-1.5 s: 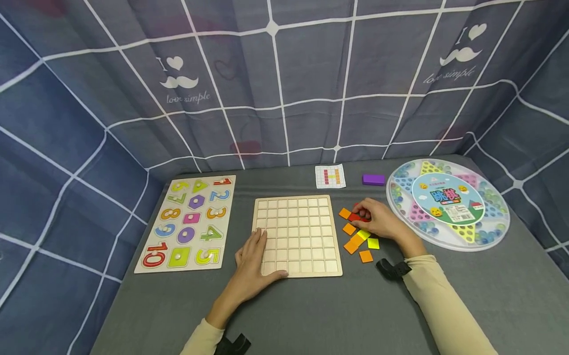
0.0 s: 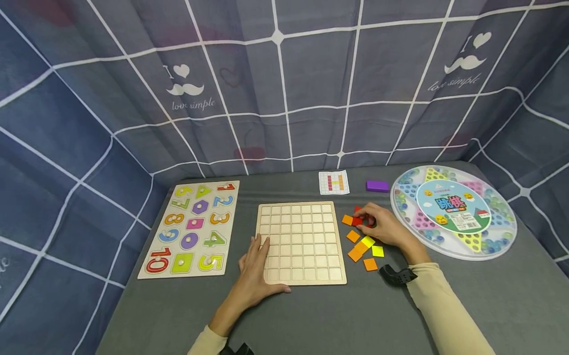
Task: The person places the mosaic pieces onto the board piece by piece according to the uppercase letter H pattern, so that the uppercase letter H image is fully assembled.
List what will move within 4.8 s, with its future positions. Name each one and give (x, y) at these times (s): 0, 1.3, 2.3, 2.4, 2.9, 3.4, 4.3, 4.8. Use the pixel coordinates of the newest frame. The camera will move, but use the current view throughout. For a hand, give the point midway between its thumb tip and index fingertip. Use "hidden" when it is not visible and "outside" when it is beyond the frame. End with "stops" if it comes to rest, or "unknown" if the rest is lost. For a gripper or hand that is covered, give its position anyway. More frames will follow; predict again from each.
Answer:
red square mosaic tile: (357, 221) (356, 220) (340, 223) (333, 223) (292, 217) (284, 217) stops
right hand: (356, 224) (356, 223) (337, 226) (331, 227) (291, 218) (282, 218) stops

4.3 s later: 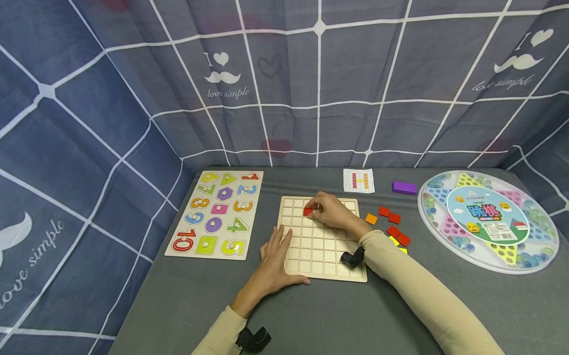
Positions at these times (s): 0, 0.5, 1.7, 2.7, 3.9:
right hand: (305, 214) (305, 214) (367, 212) (378, 210) (378, 211)

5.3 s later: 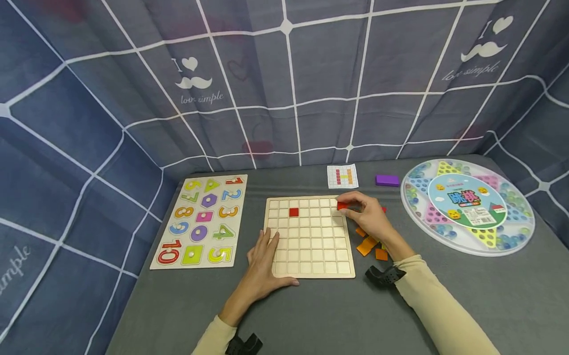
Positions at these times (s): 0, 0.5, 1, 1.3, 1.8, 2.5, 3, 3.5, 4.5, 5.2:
red square mosaic tile: (342, 206) (295, 219) stops
red square mosaic tile: (384, 209) (384, 209) (384, 209) (384, 209) (384, 209) (384, 209) (384, 209) (384, 209) hidden (371, 212)
right hand: (337, 206) (289, 221) (285, 225) (285, 225) (285, 225) (286, 226) (288, 228) (290, 232) (364, 216) (365, 212)

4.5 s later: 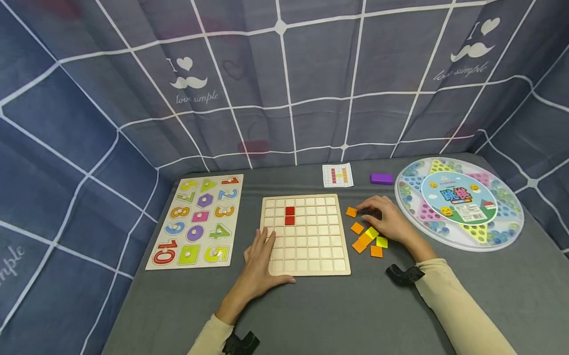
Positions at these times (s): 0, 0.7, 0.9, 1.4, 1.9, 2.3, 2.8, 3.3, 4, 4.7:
red square mosaic tile: hidden (366, 210) (365, 210) (365, 210) (364, 211) (363, 210) (361, 211) (359, 211) (337, 218) (289, 227)
right hand: (359, 214) (360, 210) (360, 210) (361, 212) (360, 214) (359, 211) (357, 212) (355, 213) (332, 220) (283, 231)

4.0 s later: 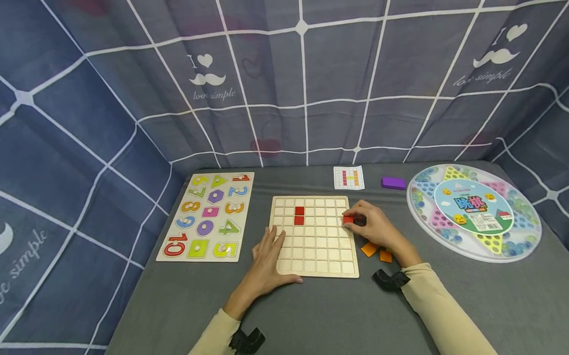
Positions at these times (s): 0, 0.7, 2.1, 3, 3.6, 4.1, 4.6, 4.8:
red square mosaic tile: (348, 220) (299, 227) stops
right hand: (342, 222) (293, 231) (292, 234) (317, 239) (371, 228) stops

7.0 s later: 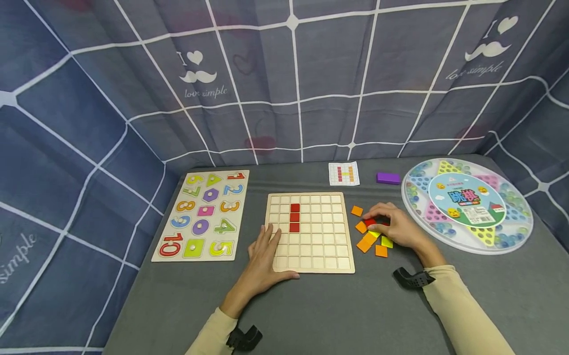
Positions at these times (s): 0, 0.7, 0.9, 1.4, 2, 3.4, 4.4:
red square mosaic tile: (370, 222) (309, 232) (299, 234) (295, 237) stops
right hand: (364, 224) (303, 234) (292, 238) (289, 241) (289, 243) (290, 241) (310, 238)

